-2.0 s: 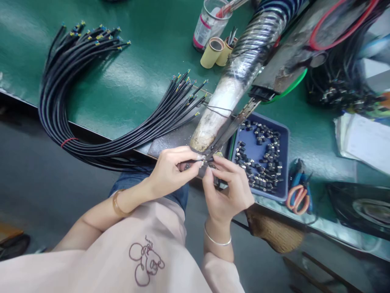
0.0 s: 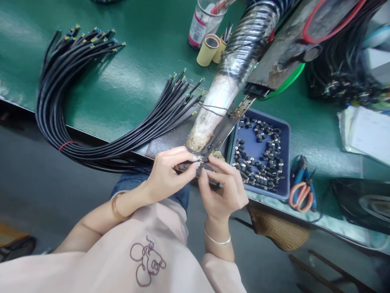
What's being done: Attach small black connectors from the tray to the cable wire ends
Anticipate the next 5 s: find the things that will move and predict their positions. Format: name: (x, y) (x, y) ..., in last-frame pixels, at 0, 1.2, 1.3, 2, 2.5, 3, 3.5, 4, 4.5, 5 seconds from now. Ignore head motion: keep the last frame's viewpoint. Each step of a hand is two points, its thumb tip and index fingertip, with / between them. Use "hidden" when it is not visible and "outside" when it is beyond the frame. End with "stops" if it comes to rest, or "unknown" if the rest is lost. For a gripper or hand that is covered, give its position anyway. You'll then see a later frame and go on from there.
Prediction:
black cable with colored wire ends: hidden hidden hidden (161, 171) (183, 198) (178, 172) (181, 175) (179, 174) (183, 178) (177, 171)
small black connector: hidden hidden hidden hidden hidden (206, 170) (205, 171) (218, 173) (199, 176) (208, 175)
thin silver solder wire: hidden hidden hidden (258, 128) (249, 155) hidden hidden hidden hidden hidden
left hand: (196, 164)/(197, 170) (167, 128)/(168, 126) (166, 127)/(167, 128) (154, 184)/(147, 183) (187, 211)/(188, 209) (199, 178)/(196, 179) (197, 177)/(191, 187) (195, 175)/(187, 186) (197, 179)/(188, 190) (197, 174)/(193, 180)

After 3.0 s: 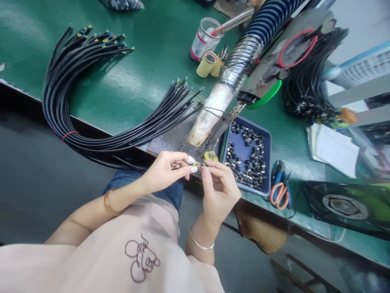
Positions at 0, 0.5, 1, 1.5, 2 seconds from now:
small black connector: (204, 164) (203, 165) (214, 167) (197, 169) (205, 168)
left hand: (197, 170)/(194, 172) (195, 171)/(189, 180) (193, 168)/(186, 178) (195, 172)/(186, 182) (195, 167)/(191, 173)
right hand: (203, 168)/(201, 170) (199, 168)/(198, 169) (215, 172)/(212, 170) (201, 172)/(199, 174) (204, 174)/(206, 175)

